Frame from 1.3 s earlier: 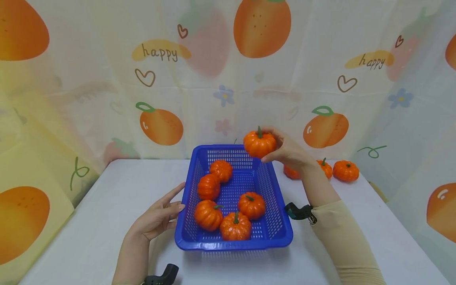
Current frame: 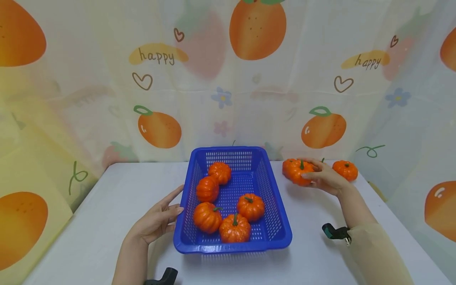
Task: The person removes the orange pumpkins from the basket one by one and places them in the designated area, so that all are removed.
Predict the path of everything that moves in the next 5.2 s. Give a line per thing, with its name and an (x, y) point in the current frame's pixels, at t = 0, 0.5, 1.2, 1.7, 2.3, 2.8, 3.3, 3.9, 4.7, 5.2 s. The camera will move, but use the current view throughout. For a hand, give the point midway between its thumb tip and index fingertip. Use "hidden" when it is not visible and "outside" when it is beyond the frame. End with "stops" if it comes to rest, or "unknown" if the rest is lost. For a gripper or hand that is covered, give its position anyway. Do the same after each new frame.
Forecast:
small orange pumpkin: (301, 172) (301, 185) (301, 192) stops
right hand: (295, 165) (296, 179) (297, 187) (298, 186) (299, 183) (303, 173) (291, 159) (257, 166) (236, 193) (239, 208)

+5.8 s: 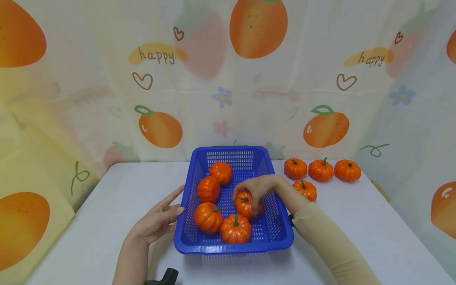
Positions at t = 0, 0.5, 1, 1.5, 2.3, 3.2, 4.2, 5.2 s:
small orange pumpkin: (249, 204) (246, 185) (259, 172) (293, 168) (331, 179) (333, 192) stops
right hand: (239, 207) (236, 184) (251, 168) (284, 165) (323, 174) (326, 187) (327, 187) (333, 170)

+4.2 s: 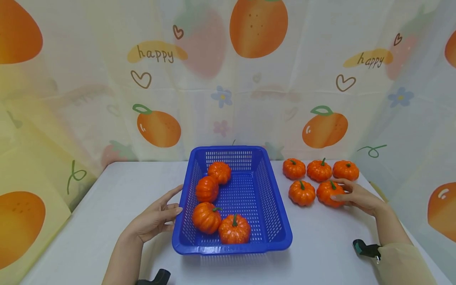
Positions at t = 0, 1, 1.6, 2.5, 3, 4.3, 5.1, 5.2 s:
right hand: (325, 188) (332, 170) (310, 159) (260, 178) (237, 193) (231, 229) stops

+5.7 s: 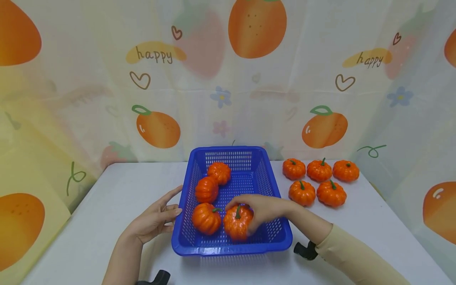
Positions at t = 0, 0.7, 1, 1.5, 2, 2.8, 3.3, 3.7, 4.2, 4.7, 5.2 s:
small orange pumpkin: (239, 222) (246, 201) (252, 190) (273, 177) (303, 168) (346, 169) (359, 180) (361, 186) (362, 194) stops
right hand: (232, 221) (241, 197) (249, 185) (269, 172) (298, 163) (343, 165) (354, 176) unknown

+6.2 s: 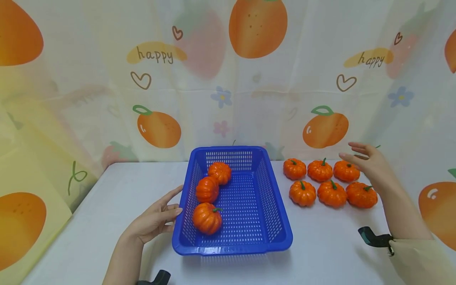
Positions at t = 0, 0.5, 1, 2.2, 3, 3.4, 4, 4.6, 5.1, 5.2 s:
small orange pumpkin: (207, 219) (207, 219) (207, 219) (207, 219) (209, 230) (208, 231) (209, 226) (213, 198) (245, 171) (251, 170)
right hand: (339, 147) (286, 136) (236, 147) (199, 209) (208, 224) (206, 225) (204, 223) (210, 195) (244, 168) (251, 167)

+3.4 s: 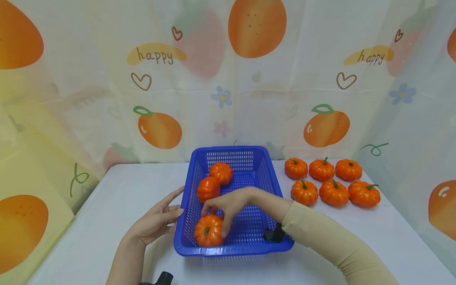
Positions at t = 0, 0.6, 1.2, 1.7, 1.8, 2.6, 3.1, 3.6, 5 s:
small orange pumpkin: (209, 231) (210, 226) (214, 197) (246, 170) (252, 169) (301, 177) (314, 201) (317, 220) (316, 221)
right hand: (207, 225) (205, 223) (211, 194) (245, 168) (252, 167) (299, 174) (312, 194) (314, 212) (320, 207)

